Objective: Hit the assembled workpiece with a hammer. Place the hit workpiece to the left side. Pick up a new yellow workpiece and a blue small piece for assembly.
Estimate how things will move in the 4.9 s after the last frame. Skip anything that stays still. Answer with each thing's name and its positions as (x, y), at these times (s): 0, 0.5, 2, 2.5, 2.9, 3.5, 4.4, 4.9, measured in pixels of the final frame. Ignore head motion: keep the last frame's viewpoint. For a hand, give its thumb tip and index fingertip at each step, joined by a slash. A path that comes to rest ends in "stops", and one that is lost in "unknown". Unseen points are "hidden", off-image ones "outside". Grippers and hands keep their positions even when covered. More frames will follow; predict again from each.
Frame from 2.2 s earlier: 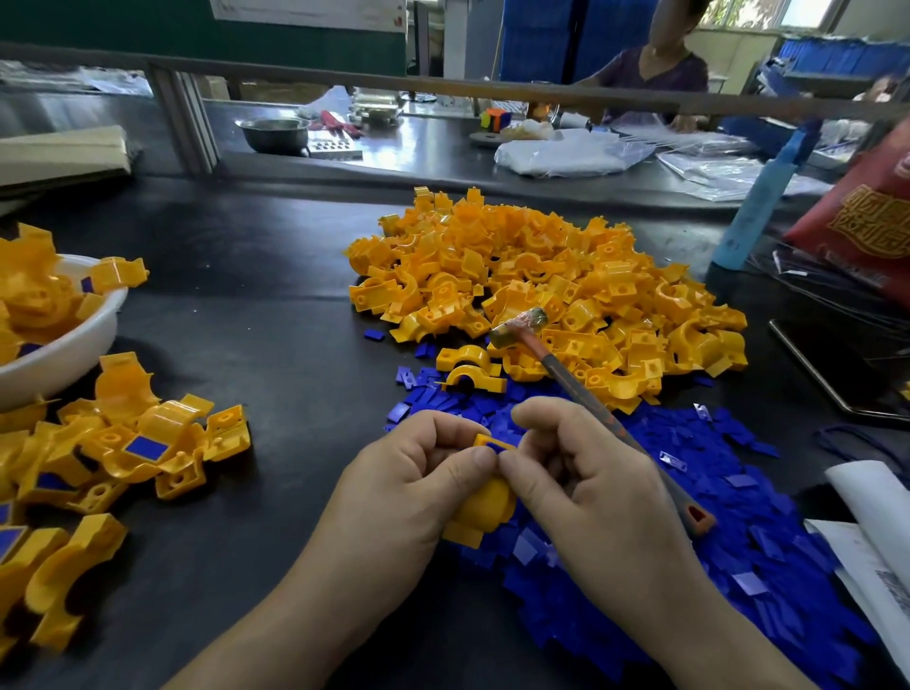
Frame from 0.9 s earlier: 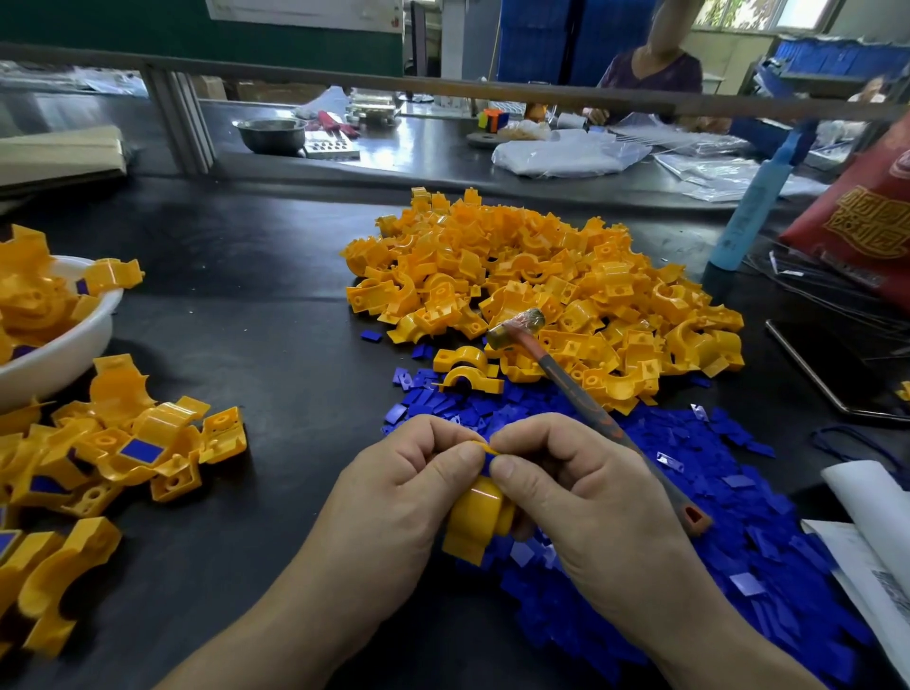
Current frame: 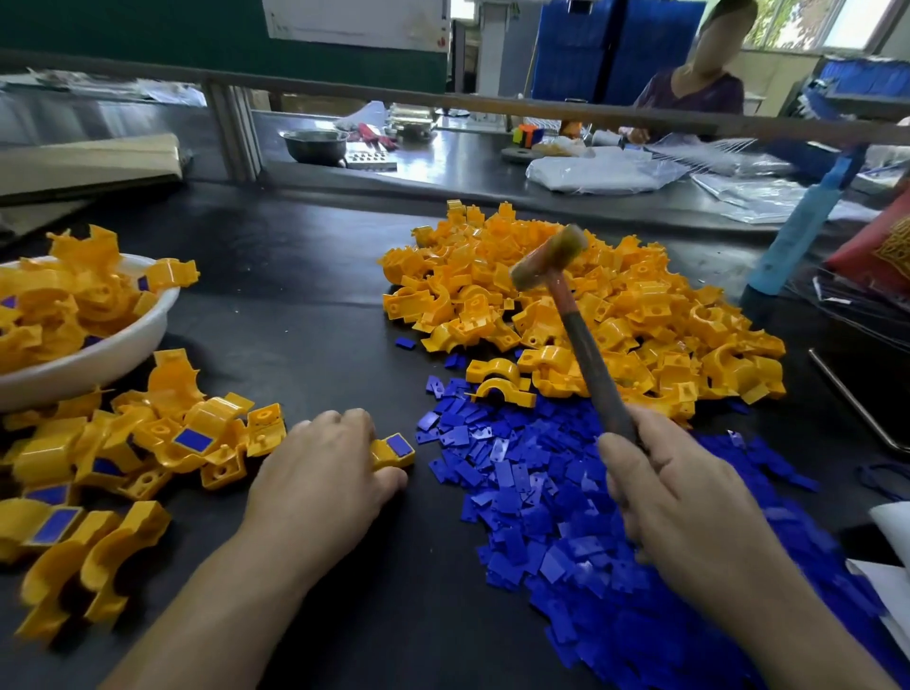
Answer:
small hammer with grey handle: (589, 356) (491, 478) (629, 402) (649, 423) stops
yellow plastic pipe clamp: (381, 454) (382, 440) hidden (136, 391) stops
yellow plastic pipe clamp: (503, 388) (503, 388) (503, 388) (493, 387) (481, 475) (441, 460) (492, 482) (534, 498)
small blue plastic tab: (400, 445) (389, 430) hidden hidden hidden hidden hidden hidden
small blue plastic tab: hidden hidden hidden hidden hidden hidden (561, 455) (535, 461)
left hand: (410, 461)/(375, 436) (407, 441)/(371, 420) (161, 340)/(259, 330) (328, 346)/(384, 371) (490, 429)/(522, 453) (459, 432)/(464, 436) (512, 461)/(515, 461) (530, 481)/(537, 449)
right hand: (603, 435)/(584, 435) (512, 511)/(528, 525) (630, 434)/(638, 402) (500, 375)/(499, 371) (500, 457)/(460, 408) (533, 500)/(540, 457) (567, 453)/(548, 441) (544, 471)/(545, 452)

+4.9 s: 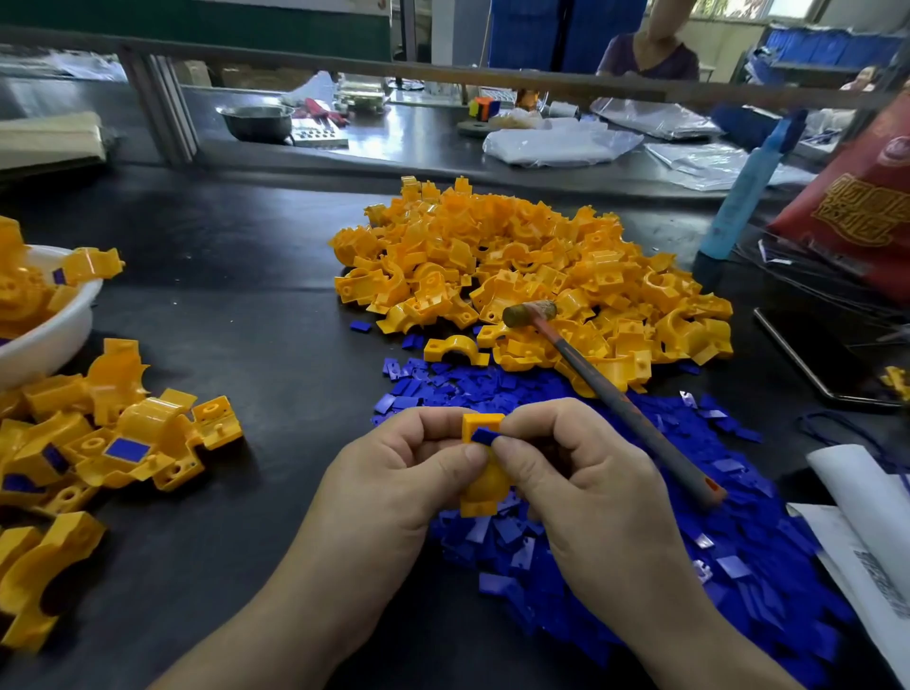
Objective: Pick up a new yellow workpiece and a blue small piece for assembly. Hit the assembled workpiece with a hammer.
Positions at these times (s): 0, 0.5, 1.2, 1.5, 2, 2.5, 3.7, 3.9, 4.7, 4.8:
small hammer with grey handle: (604, 391) (604, 391) (604, 391) (604, 391) (603, 388) (582, 321) (449, 429) (446, 469) (625, 387) (620, 385)
yellow plastic pipe clamp: (483, 472) (485, 492) (480, 501) (474, 504) (351, 473) (356, 445) (361, 439) (361, 439) (106, 377) (119, 378)
small blue plastic tab: (485, 435) (488, 439) (488, 453) (485, 455) (359, 458) (368, 437) (372, 430) (372, 431) hidden hidden
left hand: (479, 456)/(487, 424) (476, 446)/(495, 432) (473, 451)/(495, 449) (478, 433)/(492, 447) (354, 417)/(346, 423) (371, 455)/(340, 431) (377, 441)/(346, 415) (379, 440)/(346, 421) (40, 353)/(158, 327) (48, 349)/(175, 329)
right hand: (495, 445)/(494, 425) (505, 449)/(489, 417) (500, 458)/(485, 424) (499, 458)/(485, 430) (597, 430)/(627, 388) (583, 397)/(597, 375) (476, 486)/(469, 483) (462, 498)/(465, 501) (642, 415)/(650, 377) (637, 418)/(646, 381)

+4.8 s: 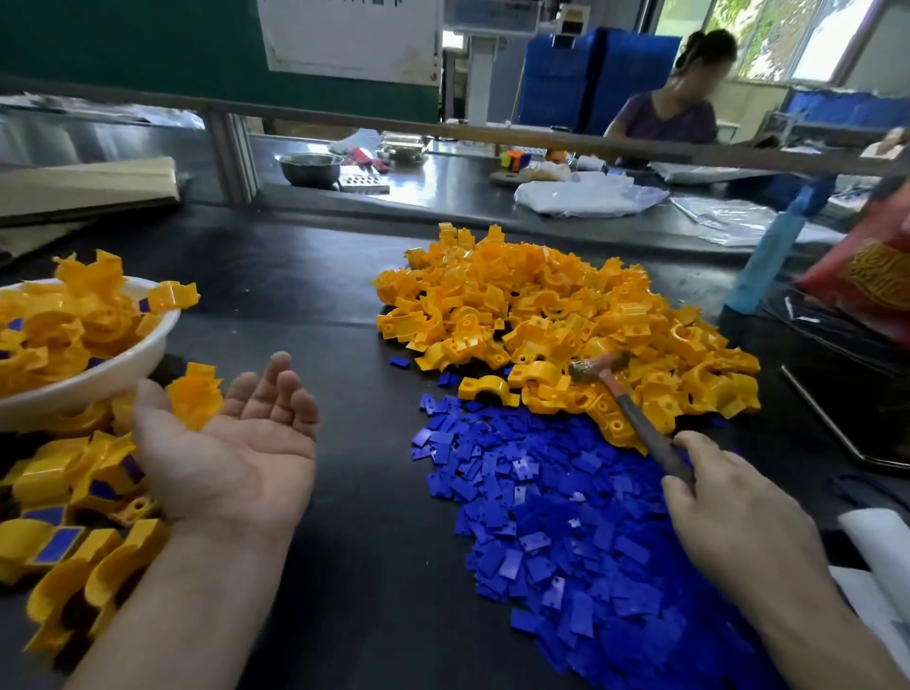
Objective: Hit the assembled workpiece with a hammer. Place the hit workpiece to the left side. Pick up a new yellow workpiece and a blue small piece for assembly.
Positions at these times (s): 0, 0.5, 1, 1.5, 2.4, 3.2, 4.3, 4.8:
yellow plastic pipe clamp: (488, 387) (475, 384) (486, 389) (433, 433) (489, 494) (499, 512) (508, 522) (513, 527)
small blue plastic tab: hidden hidden hidden hidden (554, 463) hidden (532, 488) (525, 481)
left hand: (157, 373)/(252, 359) (307, 366)/(370, 383) (439, 425)/(451, 437) (431, 421)/(449, 434) (494, 472)/(478, 445) (505, 487)/(493, 458) (516, 497)/(507, 469) (516, 491)/(518, 473)
right hand: (666, 467)/(674, 431) (480, 384)/(473, 352) (494, 385)/(493, 383) (474, 544)/(499, 437) (548, 467)/(537, 455) (546, 475)/(531, 462) (533, 492)/(517, 479) (531, 486)/(517, 472)

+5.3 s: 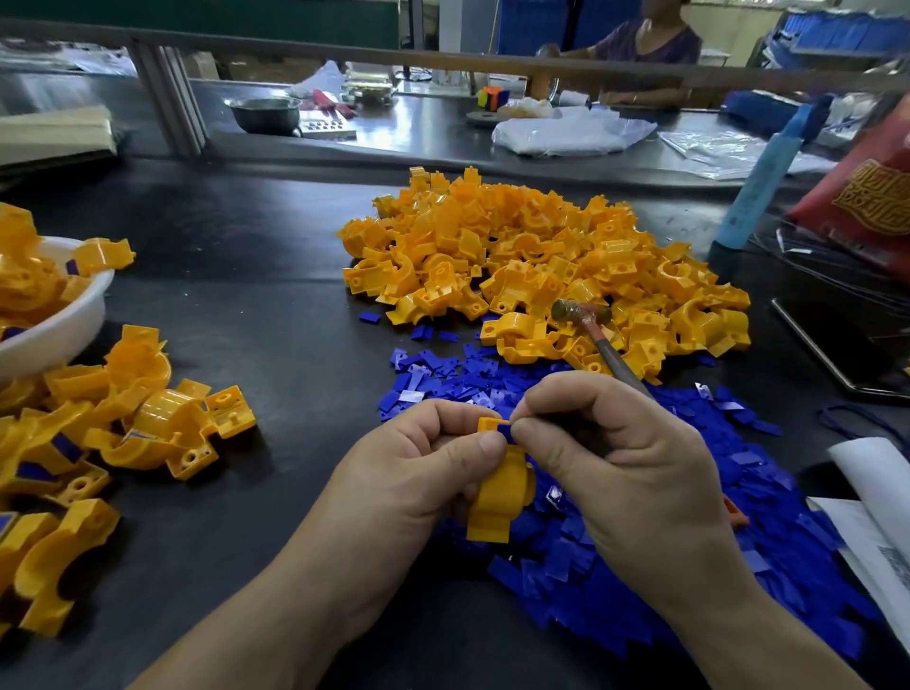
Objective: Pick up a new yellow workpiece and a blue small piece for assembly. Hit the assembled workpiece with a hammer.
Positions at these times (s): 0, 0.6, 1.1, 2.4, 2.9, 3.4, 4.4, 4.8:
small hammer with grey handle: (630, 383) (630, 383) (630, 383) (465, 431) (468, 429) (490, 409) (455, 453) (463, 449)
yellow plastic pipe clamp: (500, 487) (499, 489) (484, 490) (355, 427) stops
small blue plastic tab: (506, 431) (500, 430) (492, 437) (368, 415) stops
left hand: (504, 444)/(504, 429) (492, 442)/(511, 434) (479, 433)/(503, 426) (373, 438)/(340, 410) (375, 434)/(340, 407) stops
right hand: (518, 430)/(516, 398) (504, 427)/(504, 427) (511, 441)/(488, 421) (505, 471)/(480, 410) (502, 461)/(464, 416) (516, 445)/(494, 392) (487, 479)/(466, 428) (494, 477)/(458, 437)

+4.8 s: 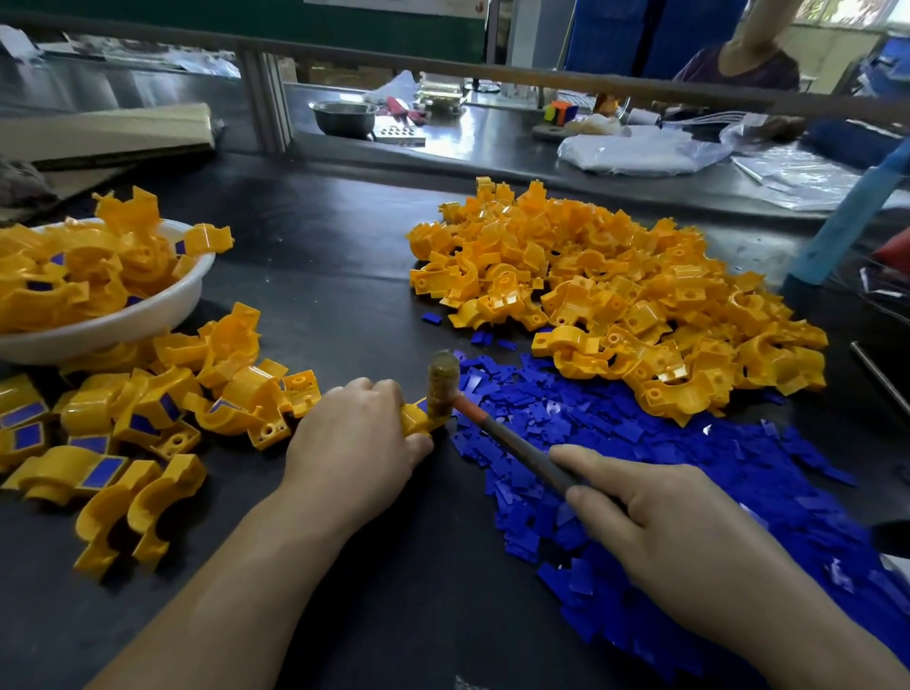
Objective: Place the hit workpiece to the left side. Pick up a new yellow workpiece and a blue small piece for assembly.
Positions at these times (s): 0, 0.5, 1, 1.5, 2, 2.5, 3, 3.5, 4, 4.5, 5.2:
small hammer with grey handle: (526, 454) (700, 382) (705, 395) (786, 434) stops
yellow plastic pipe clamp: (412, 418) (326, 282) (242, 342) stops
yellow plastic pipe clamp: hidden hidden hidden hidden hidden hidden hidden (648, 458) (648, 387) (599, 435) (500, 445)
yellow plastic pipe clamp: hidden hidden hidden hidden (449, 306) (512, 363) stops
yellow plastic pipe clamp: hidden hidden hidden hidden (483, 312) (475, 340) stops
yellow plastic pipe clamp: hidden hidden hidden hidden (504, 352) (592, 415) (602, 429) stops
left hand: (434, 427)/(401, 395) (332, 283)/(352, 302) (233, 295)/(320, 303) (337, 307)/(401, 330) (432, 361)/(428, 366) (479, 411)/(461, 385) (500, 416)/(487, 389) (527, 449)/(518, 426) (568, 476)/(562, 410) (568, 443)/(580, 432) (508, 425)/(498, 402)
right hand: (557, 484)/(524, 441) (714, 423)/(724, 386) (687, 418)/(701, 379) (445, 295)/(462, 236) (498, 364)/(488, 325) (580, 371)/(560, 360) (605, 396)/(578, 378) (616, 461)/(612, 408) (659, 361)/(645, 327) (644, 412)/(588, 397) (571, 467)/(574, 469)

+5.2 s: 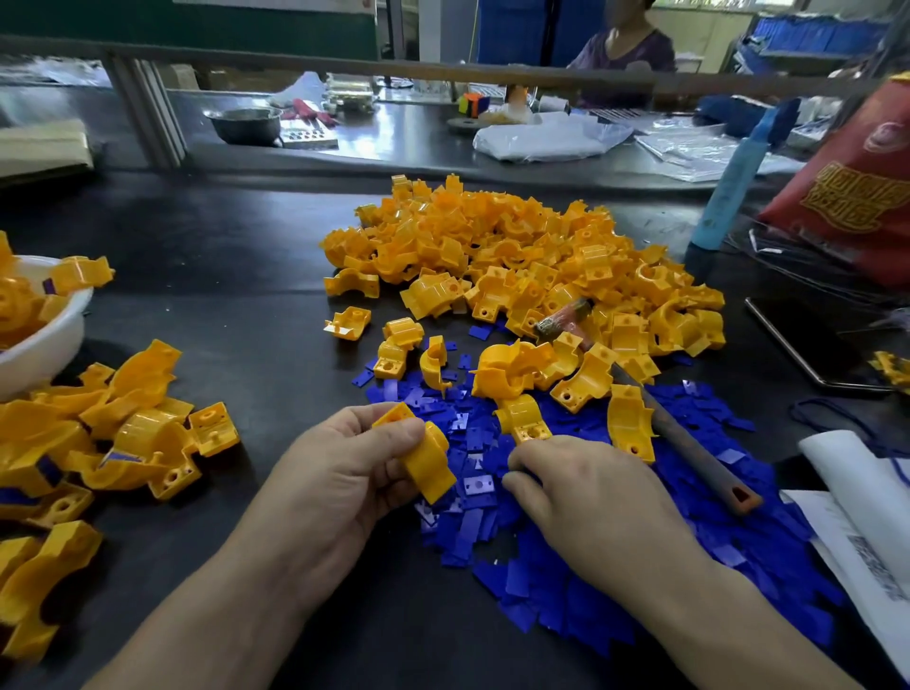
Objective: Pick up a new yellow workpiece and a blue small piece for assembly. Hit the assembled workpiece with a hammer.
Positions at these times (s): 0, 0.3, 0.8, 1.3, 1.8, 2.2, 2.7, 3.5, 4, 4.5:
small hammer with grey handle: (654, 413) (654, 413) (654, 413) (654, 413) (654, 413) (654, 413) (654, 413) (641, 401) (630, 354) (640, 343)
yellow plastic pipe clamp: (421, 452) (436, 448) (446, 469) (471, 485) (471, 490) (471, 497) (450, 480) (351, 449) (356, 448) hidden
small blue plastic tab: hidden hidden (510, 427) (481, 442) (476, 440) (474, 443) (465, 438) hidden hidden hidden
yellow plastic pipe clamp: (630, 421) (630, 421) (630, 421) (630, 421) (630, 421) (630, 421) (630, 421) (628, 433) (641, 456) (641, 456)
left hand: (422, 432)/(418, 407) (431, 443)/(423, 405) (440, 432)/(449, 413) (473, 459)/(478, 429) (470, 456)/(481, 437) (470, 455)/(481, 445) (449, 445)/(462, 430) (368, 470)/(337, 442) (368, 441)/(341, 432) (378, 428)/(353, 442)
right hand: (494, 462)/(500, 462) (510, 436)/(507, 444) (520, 420)/(510, 420) (489, 443)/(477, 441) (481, 444)/(471, 417) (495, 452)/(469, 425) (498, 442)/(482, 408) (642, 420)/(644, 392) (648, 385)/(639, 369) (652, 371)/(642, 365)

